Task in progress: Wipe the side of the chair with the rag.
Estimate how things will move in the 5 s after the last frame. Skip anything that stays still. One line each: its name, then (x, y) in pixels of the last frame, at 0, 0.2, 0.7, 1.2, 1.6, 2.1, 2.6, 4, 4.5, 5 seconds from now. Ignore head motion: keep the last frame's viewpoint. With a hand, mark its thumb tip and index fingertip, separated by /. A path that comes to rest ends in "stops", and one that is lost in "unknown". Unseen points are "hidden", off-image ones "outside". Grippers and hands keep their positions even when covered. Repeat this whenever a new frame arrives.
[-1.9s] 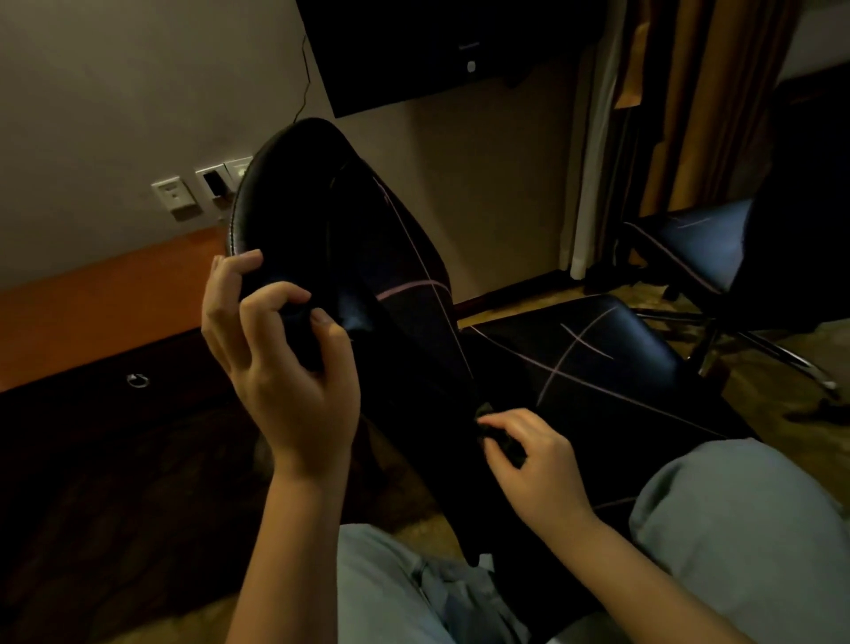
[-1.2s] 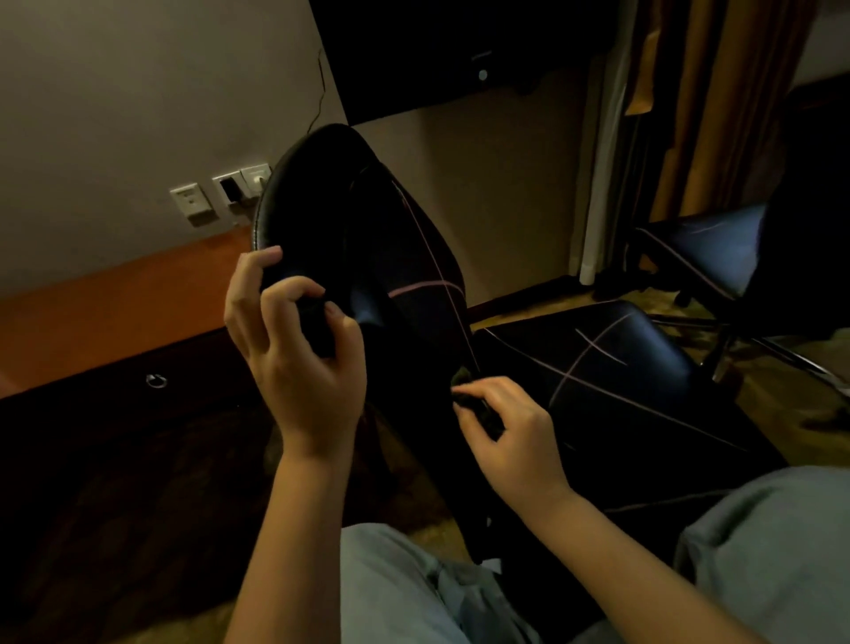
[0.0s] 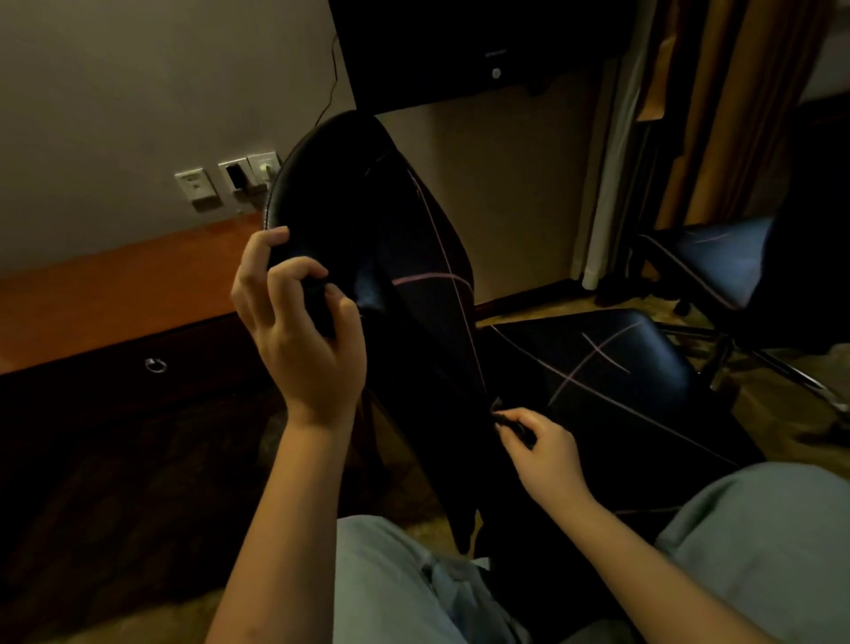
small dark rag: (511, 424) (499, 402) (481, 381) (495, 395) (492, 394) (501, 411) (500, 427) (500, 421) (505, 420) (526, 391)
left hand: (328, 284)/(324, 269) (327, 283)/(322, 268) (321, 289)/(322, 273) (325, 288)/(321, 273) (339, 307)/(320, 268) (435, 487)/(429, 433) (439, 536)/(438, 484) (395, 544)/(387, 519) (382, 550)/(376, 526) (384, 549)/(379, 525)
right hand: (499, 427)/(490, 415) (485, 405)/(477, 395) (476, 384)/(466, 371) (488, 397)/(482, 386) (484, 402)/(481, 388) (490, 414)/(490, 406) (489, 430)/(487, 417) (487, 420)/(486, 418) (499, 421)/(497, 420) (519, 388)/(528, 381)

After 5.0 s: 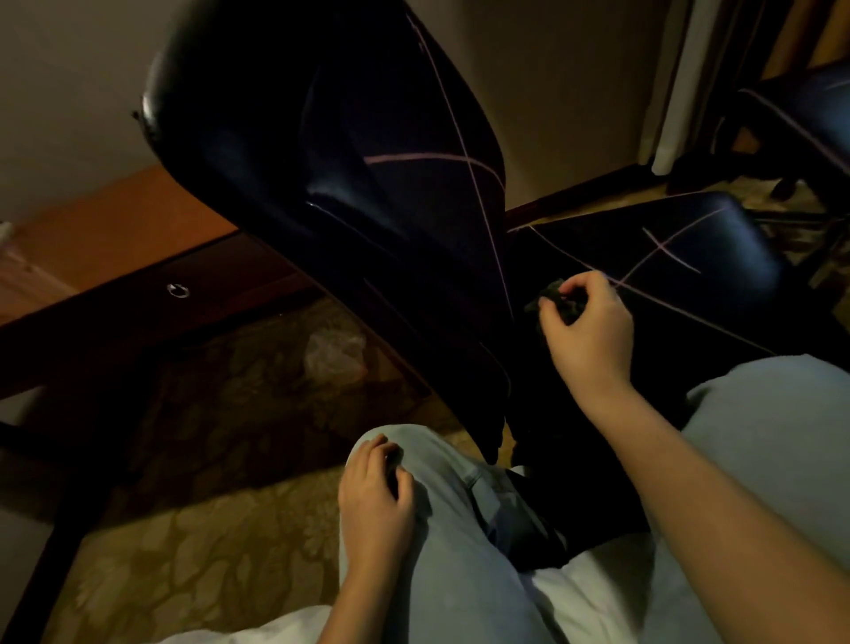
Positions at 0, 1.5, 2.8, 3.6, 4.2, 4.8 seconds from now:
small dark rag: (556, 301) (546, 363) (513, 316) (525, 333) (537, 392) (546, 381)
left hand: (400, 467)/(396, 443) (417, 462)/(409, 437) (427, 464)/(416, 436) (432, 462)/(420, 432) (419, 463)/(409, 438) (428, 459)/(419, 435)
right hand: (547, 298)/(559, 289) (528, 364)/(530, 361) (506, 330)/(510, 317) (515, 348)/(521, 335) (521, 393)/(530, 383) (530, 388)/(536, 372)

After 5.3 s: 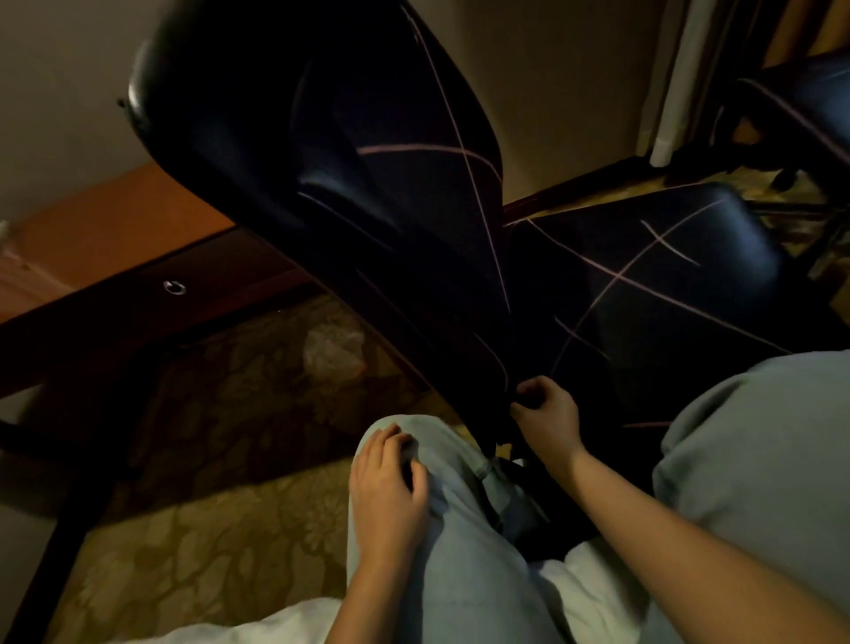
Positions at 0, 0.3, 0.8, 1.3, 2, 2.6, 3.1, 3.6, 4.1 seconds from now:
small dark rag: (526, 397) (546, 352) (513, 414) (509, 420) (510, 424) (507, 443) (506, 434) (507, 440) (502, 424)
left hand: (415, 457)/(406, 434) (418, 455)/(408, 429) (416, 460)/(402, 432) (397, 464)/(387, 441) (393, 467)/(383, 442) (396, 464)/(388, 442) (398, 463)/(389, 439) stops
right hand: (513, 403)/(515, 392) (530, 362)/(534, 350) (507, 422)/(503, 406) (501, 424)/(498, 411) (501, 423)/(501, 408) (503, 452)/(500, 431) (500, 445)/(494, 447) (505, 448)/(495, 441) (493, 427)/(488, 417)

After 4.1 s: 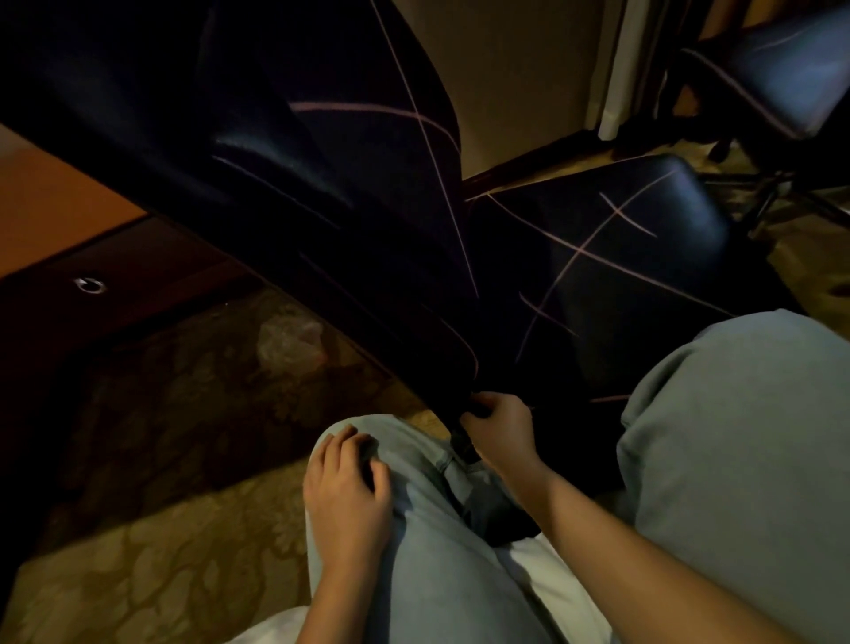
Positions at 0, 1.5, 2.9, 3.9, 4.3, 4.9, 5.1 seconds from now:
small dark rag: (475, 409) (473, 425) (449, 397) (447, 396) (439, 373) (457, 408) (441, 381)
right hand: (466, 413)/(460, 403) (467, 428)/(456, 411) (435, 389)/(424, 366) (436, 394)/(424, 362) (427, 372)/(410, 337) (447, 413)/(434, 398) (433, 383)/(424, 360)

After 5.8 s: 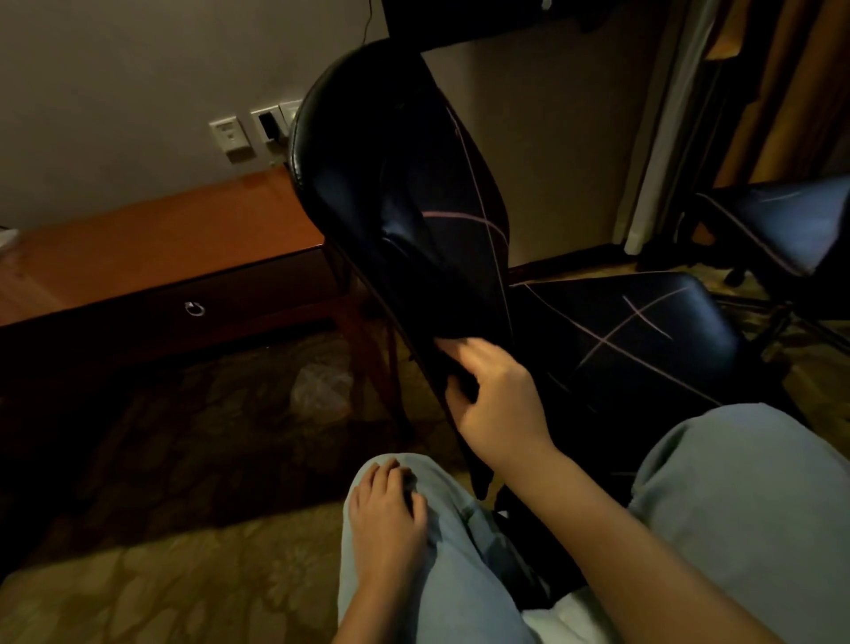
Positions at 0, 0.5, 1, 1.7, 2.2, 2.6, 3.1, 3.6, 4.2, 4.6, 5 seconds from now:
small dark rag: (461, 376) (400, 277) (483, 391) (493, 331) (431, 273) (515, 369) (458, 302) (527, 386) (486, 329) (534, 414) (496, 341)
right hand: (451, 378)/(435, 337) (406, 304)/(391, 252) (473, 391)/(455, 360) (482, 343)/(481, 323) (428, 291)/(424, 255) (503, 375)/(504, 357) (450, 322)/(455, 284) (508, 391)/(516, 384) (477, 330)/(486, 316) (521, 413)/(533, 415) (485, 344)/(494, 328)

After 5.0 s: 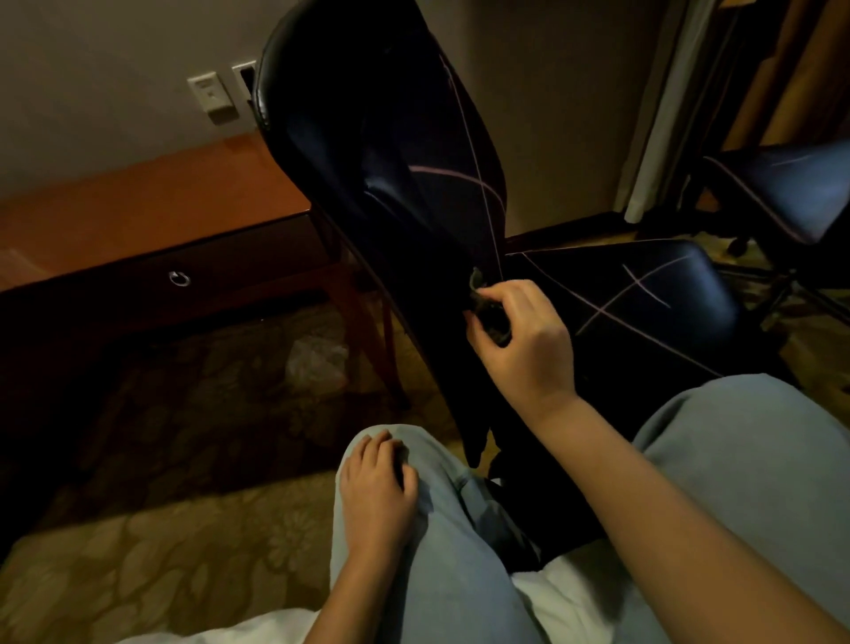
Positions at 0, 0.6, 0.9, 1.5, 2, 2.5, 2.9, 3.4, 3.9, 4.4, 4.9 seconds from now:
small dark rag: (487, 309) (530, 396) (517, 341) (522, 410) (530, 388) (514, 415) (539, 361) (513, 421) (539, 375) (499, 430) (485, 444)
right hand: (475, 312)/(485, 296) (519, 391)/(520, 389) (500, 343)/(507, 328) (509, 406)/(514, 402) (514, 379)/(522, 374) (501, 412)/(503, 410) (521, 357)/(530, 351) (495, 415)/(502, 408) (524, 369)/(532, 360) (484, 424)/(484, 427) (477, 437)/(480, 424)

